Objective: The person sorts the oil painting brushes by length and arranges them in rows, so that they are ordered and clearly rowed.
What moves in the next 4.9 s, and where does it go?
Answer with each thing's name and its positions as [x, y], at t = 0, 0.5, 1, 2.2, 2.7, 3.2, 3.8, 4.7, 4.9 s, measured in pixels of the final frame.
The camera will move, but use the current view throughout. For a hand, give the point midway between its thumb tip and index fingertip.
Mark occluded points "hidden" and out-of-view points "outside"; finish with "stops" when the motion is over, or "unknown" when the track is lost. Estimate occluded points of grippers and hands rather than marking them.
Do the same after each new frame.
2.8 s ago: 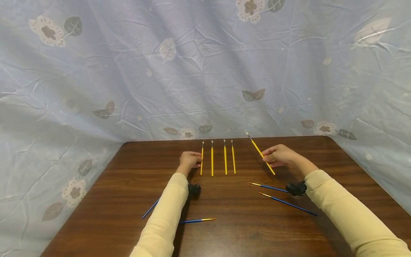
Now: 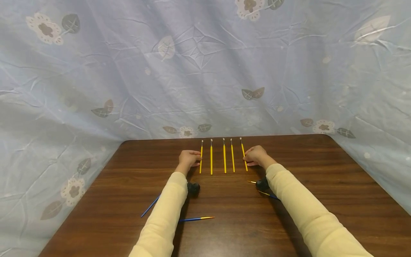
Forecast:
left hand: [201, 155] [201, 156] [201, 155] [202, 155] [201, 156] [201, 165] [194, 187] [191, 215] [191, 217]
right hand: [243, 157] [243, 157] [244, 156] [244, 154] [244, 152] [250, 154] [264, 165] [273, 183] [273, 184]

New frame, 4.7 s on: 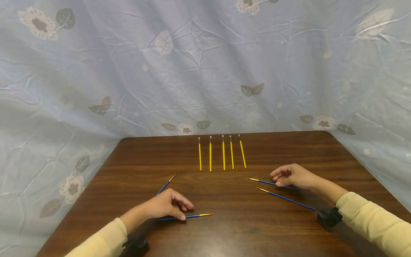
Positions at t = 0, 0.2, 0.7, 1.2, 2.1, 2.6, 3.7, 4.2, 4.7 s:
blue paintbrush with gold tip: [187, 216] [187, 216] [186, 217] [187, 216] [188, 214] [187, 213] [193, 203] [200, 202] [203, 200]
blue paintbrush with gold tip: [274, 183] [274, 183] [274, 184] [274, 184] [274, 183] [274, 183] [260, 174] [249, 181] [236, 189]
left hand: [189, 213] [189, 215] [190, 215] [191, 215] [191, 213] [191, 211] [199, 196] [204, 192] [205, 190]
right hand: [273, 180] [272, 182] [271, 183] [271, 183] [271, 182] [271, 181] [257, 172] [246, 177] [234, 184]

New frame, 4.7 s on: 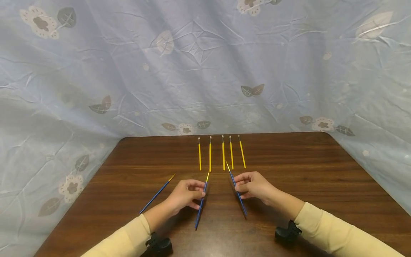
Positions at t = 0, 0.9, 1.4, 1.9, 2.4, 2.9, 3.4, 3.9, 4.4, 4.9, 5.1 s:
blue paintbrush with gold tip: [203, 200] [208, 199] [209, 200] stops
blue paintbrush with gold tip: [236, 189] [227, 197] stops
right hand: [234, 184] [225, 193] [224, 195] [224, 196] [223, 196] [223, 195] [224, 195] [224, 195] [224, 193] [228, 191] [232, 189]

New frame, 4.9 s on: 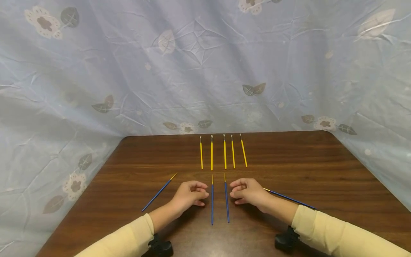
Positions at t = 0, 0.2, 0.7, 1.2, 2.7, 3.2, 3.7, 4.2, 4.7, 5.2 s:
left hand: [208, 190] [203, 192] [184, 186] [167, 180] [166, 182] [168, 183] [167, 185] [167, 184] stops
right hand: [229, 190] [234, 188] [246, 183] [262, 179] [277, 189] [276, 193] [276, 195] [277, 195] [276, 194] [276, 190]

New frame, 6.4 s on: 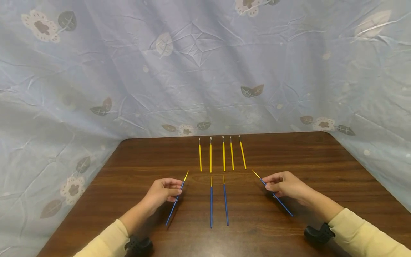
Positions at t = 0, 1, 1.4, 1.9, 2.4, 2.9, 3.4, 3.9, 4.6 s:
blue paintbrush with gold tip: [177, 198] [191, 200] [194, 200] [196, 200] [197, 200] stops
blue paintbrush with gold tip: [273, 193] [247, 194] [241, 196] [240, 196] [240, 197] [239, 198] stops
left hand: [182, 187] [193, 187] [196, 189] [198, 189] [199, 189] stops
right hand: [262, 184] [241, 183] [237, 185] [237, 187] [236, 188] stops

